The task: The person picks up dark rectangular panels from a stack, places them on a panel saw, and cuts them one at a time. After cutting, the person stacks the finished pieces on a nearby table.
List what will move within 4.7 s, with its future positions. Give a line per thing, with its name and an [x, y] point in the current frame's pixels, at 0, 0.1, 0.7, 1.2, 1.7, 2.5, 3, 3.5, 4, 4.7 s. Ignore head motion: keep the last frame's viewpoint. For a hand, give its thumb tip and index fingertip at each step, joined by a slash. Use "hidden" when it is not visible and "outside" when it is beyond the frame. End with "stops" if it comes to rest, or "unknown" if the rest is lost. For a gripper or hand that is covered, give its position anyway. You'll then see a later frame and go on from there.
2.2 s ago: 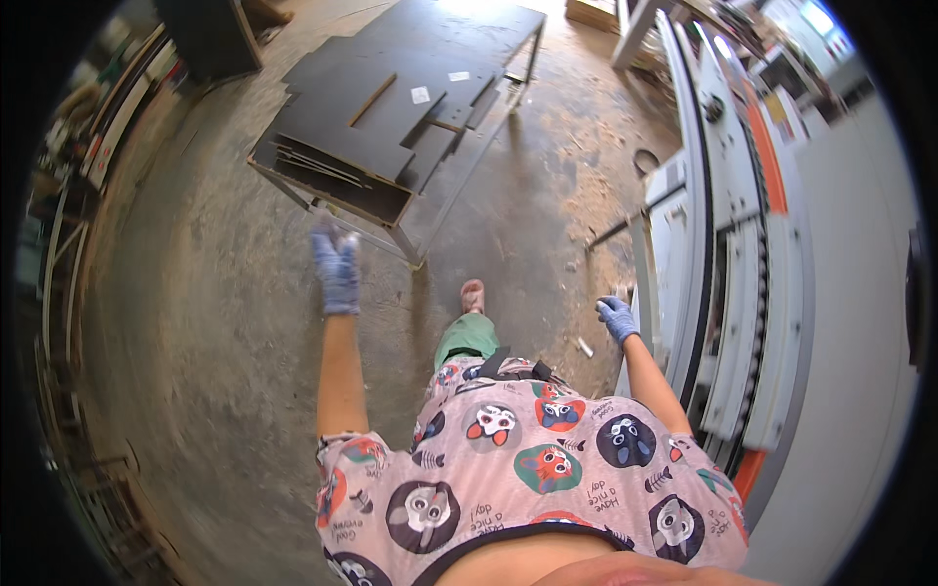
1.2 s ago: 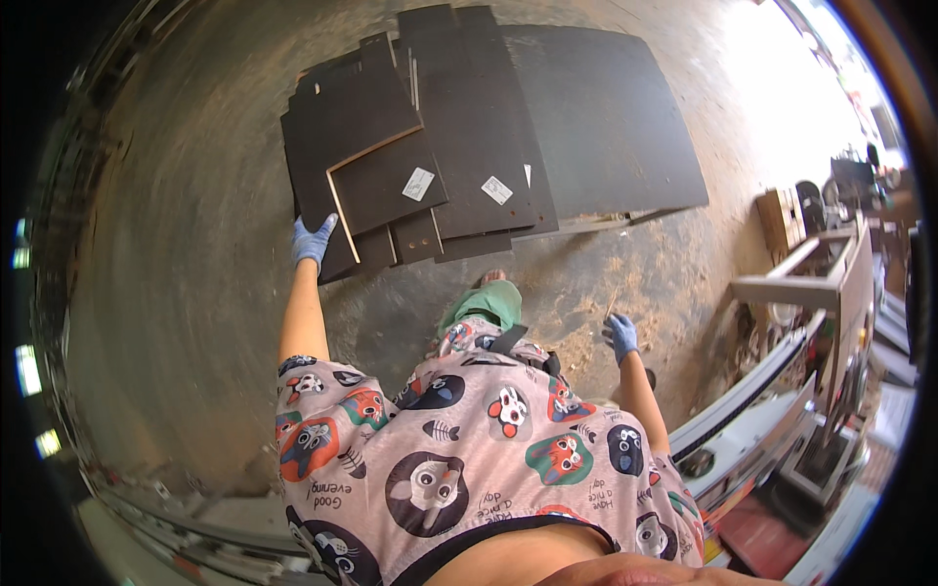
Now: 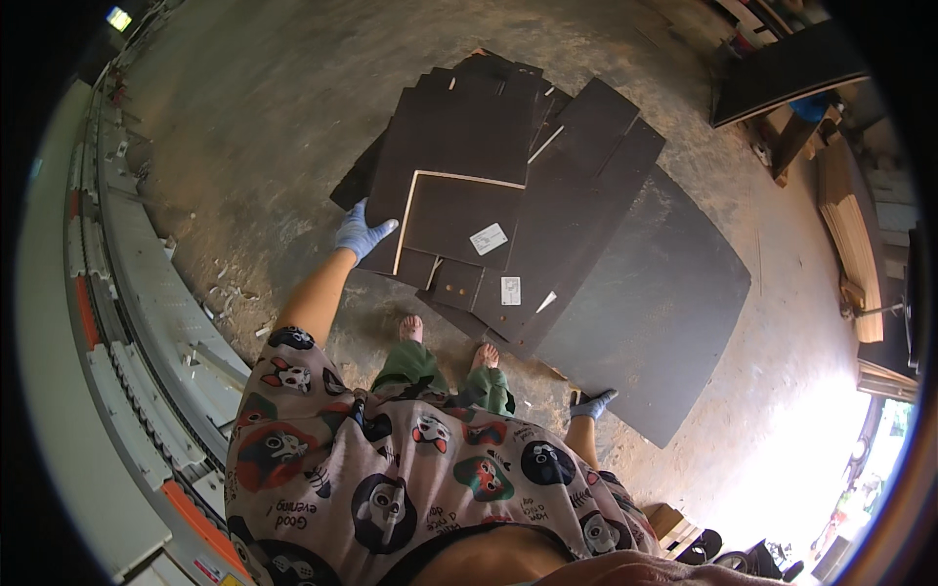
dark L-shaped panel: [451, 139] [450, 143] [438, 177] [391, 396] [349, 555] [327, 559] [316, 553] [280, 524] [120, 351] [120, 351]
dark L-shaped panel with label: [462, 214] [462, 214] [462, 214] [462, 214] [462, 214] [462, 214] [462, 214] [462, 214] [445, 187] [317, 446]
left hand: [394, 225]/[365, 198] [393, 227]/[365, 201] [410, 278]/[376, 242] [424, 476]/[378, 464] [421, 576]/[394, 585] [361, 546]/[357, 545] [334, 551]/[331, 538] [294, 533]/[293, 519] [314, 544]/[312, 533] [363, 516]/[355, 492]
right hand: [618, 391]/[600, 380] [614, 391]/[597, 378] [600, 383]/[583, 372] [544, 355]/[513, 360] [383, 511]/[369, 504] [372, 536]/[361, 530] [362, 546]/[356, 538] [417, 390]/[413, 379] [496, 258]/[494, 262] [395, 505]/[380, 486]

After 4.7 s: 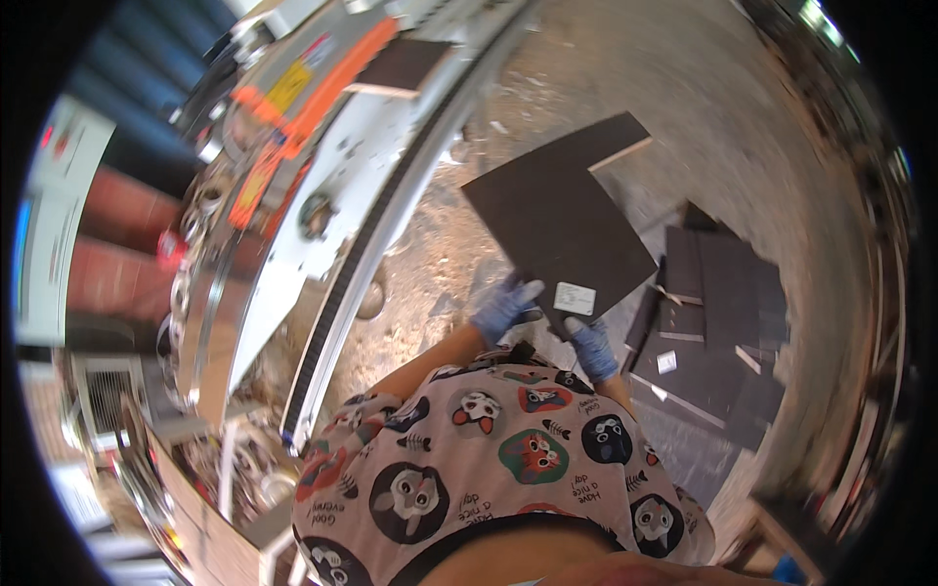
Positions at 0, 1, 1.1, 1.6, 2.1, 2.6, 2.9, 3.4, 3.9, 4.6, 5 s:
dark L-shaped panel with label: [557, 220] [256, 292] [255, 290] [256, 284] [302, 243] [381, 150] stops
dark square panel: [733, 293] [733, 293] [733, 293] [733, 293] [733, 293] [732, 299] [728, 293] [431, 308] [249, 314] [275, 257] [385, 204]
left hand: [535, 284]/[537, 269] [266, 327]/[277, 321] [263, 322]/[274, 317] [263, 320]/[276, 315] [270, 269]/[287, 266] [301, 268]/[284, 265] [361, 288]/[346, 279] [457, 325]/[446, 309] [280, 304]/[284, 295] [291, 250]/[305, 239] [314, 201]/[325, 202]
right hand: [568, 322]/[567, 299] [467, 301]/[465, 299] [464, 303]/[462, 302] [456, 301]/[455, 301] [555, 311]/[554, 307] [711, 346]/[706, 347] [703, 323]/[702, 326] [494, 356]/[481, 334] [432, 366]/[429, 355] [494, 368]/[492, 360] [599, 365]/[595, 362]

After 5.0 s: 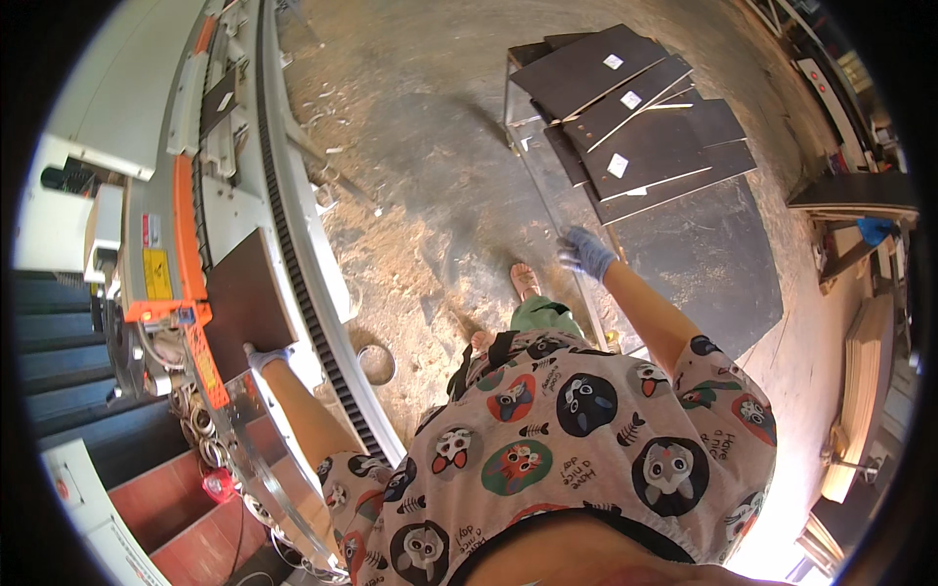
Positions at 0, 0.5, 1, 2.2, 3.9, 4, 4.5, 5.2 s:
dark square panel: [246, 305] [341, 95] [341, 95] [341, 95] [341, 95] hidden hidden hidden
narrow dark panel strip: [566, 155] [574, 142] [548, 174] [260, 430] [291, 165] [291, 165] hidden hidden
long wide dark panel: [586, 70] [586, 70] [586, 70] [586, 70] [610, 72] [609, 71] [540, 118] [326, 432]
left hand: [248, 342]/[258, 334] [313, 284]/[294, 280] [506, 245]/[488, 200] [293, 446]/[269, 450] [405, 258]/[372, 250] [429, 243]/[396, 233] [500, 206]/[487, 201] [390, 511]/[378, 523]
right hand: [564, 229]/[561, 230] [587, 139]/[584, 147] [505, 203]/[504, 204] [459, 281]/[456, 277] [577, 118]/[574, 124] [570, 129]/[569, 137] [560, 167]/[547, 169] [334, 361]/[335, 359]

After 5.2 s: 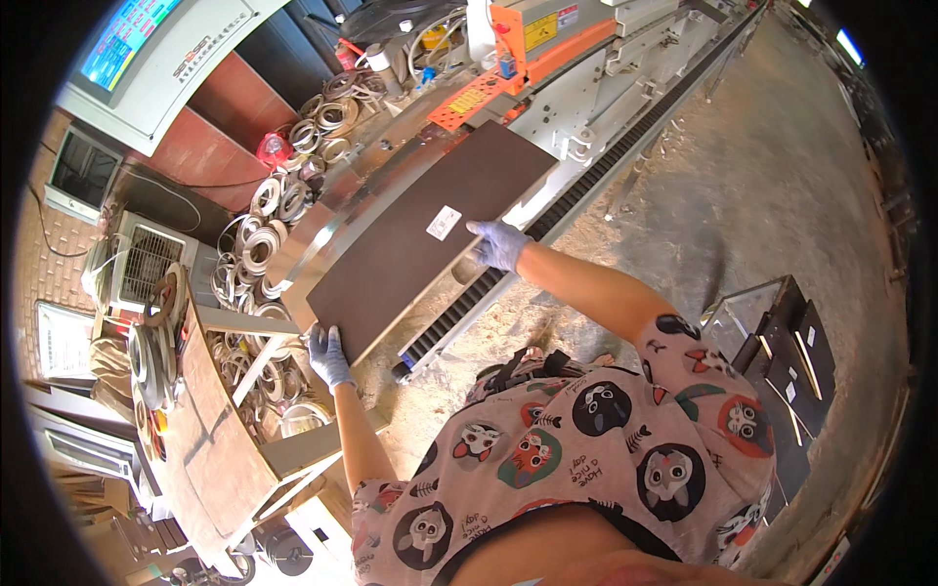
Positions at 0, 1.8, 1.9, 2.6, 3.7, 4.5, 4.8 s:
long wide dark panel: [428, 234] [656, 138] [656, 138] [656, 138] [656, 138] [656, 138] hidden
narrow dark panel strip: [791, 388] [794, 408] [793, 403] [758, 333] [409, 164] [414, 154] [418, 151]
left hand: [338, 324]/[319, 316] [561, 200]/[553, 160] [566, 205]/[561, 166] [657, 289]/[664, 248] [409, 192]/[399, 169] [420, 175]/[411, 154] [424, 172]/[414, 151]
right hand: [472, 219]/[473, 219] [760, 383]/[753, 385] [761, 383]/[754, 385] [736, 332]/[733, 329] [607, 315]/[607, 310] [587, 314]/[587, 311] [592, 320]/[593, 317]

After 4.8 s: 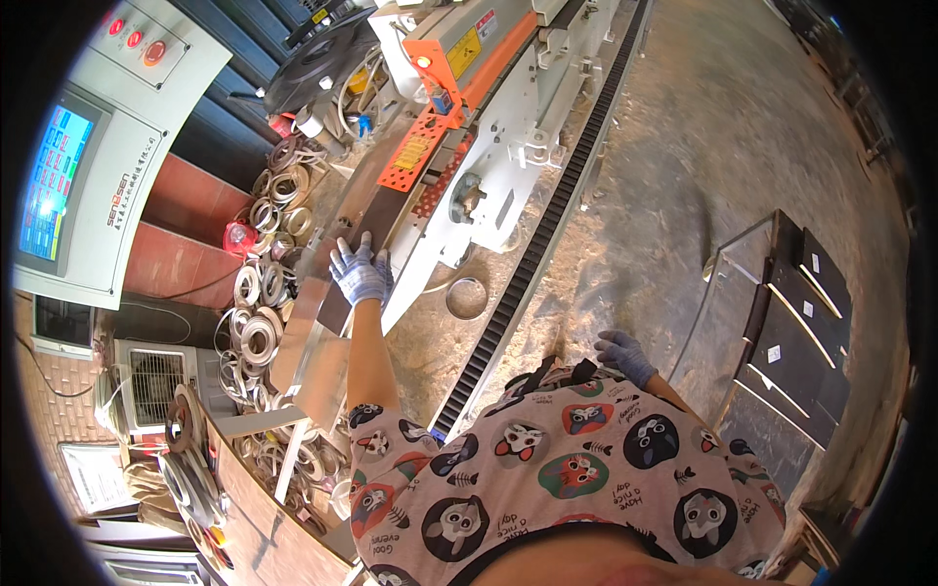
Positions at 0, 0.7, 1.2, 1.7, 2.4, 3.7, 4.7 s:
narrow dark panel strip: [368, 242] [419, 189] [503, 125] hidden hidden hidden hidden
dark panel strip with drilled holes: [809, 311] [809, 311] [809, 311] [789, 311] [531, 283] [361, 239] [459, 162]
left hand: [383, 254]/[365, 235] [426, 203]/[403, 187] [581, 290]/[570, 258] [622, 300]/[612, 270] [512, 344]/[487, 281] [368, 271]/[347, 254] [560, 275]/[541, 242]
right hand: [601, 342]/[600, 335] [684, 351]/[680, 345] [762, 281]/[754, 279] [735, 326]/[721, 316] [505, 328]/[502, 314] [590, 334]/[586, 328] [733, 341]/[725, 344]

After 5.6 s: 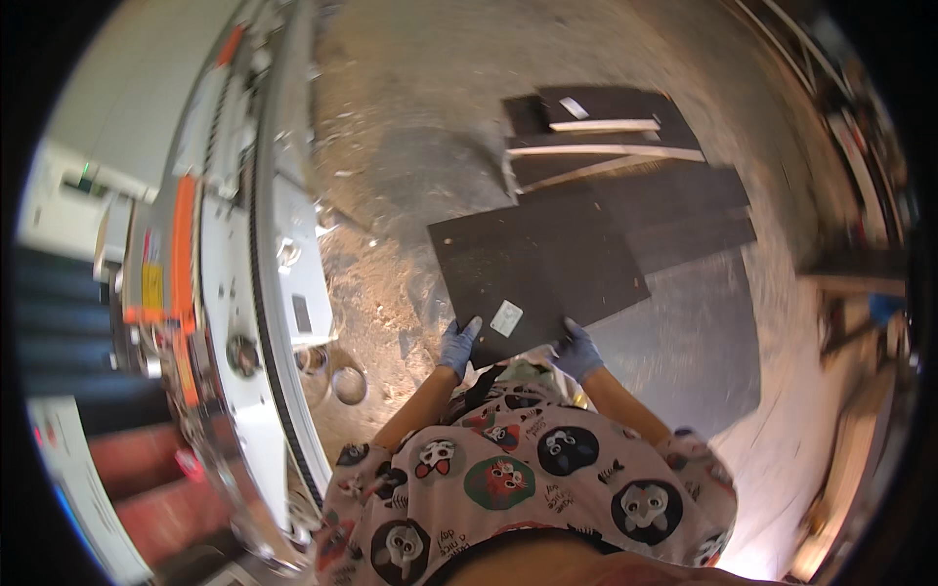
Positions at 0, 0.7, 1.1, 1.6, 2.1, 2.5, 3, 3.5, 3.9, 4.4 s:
large dark panel with drilled holes: [536, 271] [312, 377] [291, 408] [269, 393] [259, 336] [256, 313] [254, 336] [246, 330] stops
left hand: [483, 319]/[478, 310] [339, 470]/[325, 459] [320, 477]/[319, 471] [292, 465]/[294, 457] [265, 416]/[275, 406] [253, 390]/[267, 376] [264, 405]/[271, 395] [348, 419]/[322, 419] stops
right hand: [565, 319]/[553, 321] [381, 363]/[369, 353] [338, 376]/[336, 375] [391, 327]/[387, 327] [506, 300]/[498, 302] [613, 310]/[597, 315] [630, 307]/[619, 309] [626, 315]/[618, 315] [627, 350]/[618, 348] [601, 372]/[590, 366]

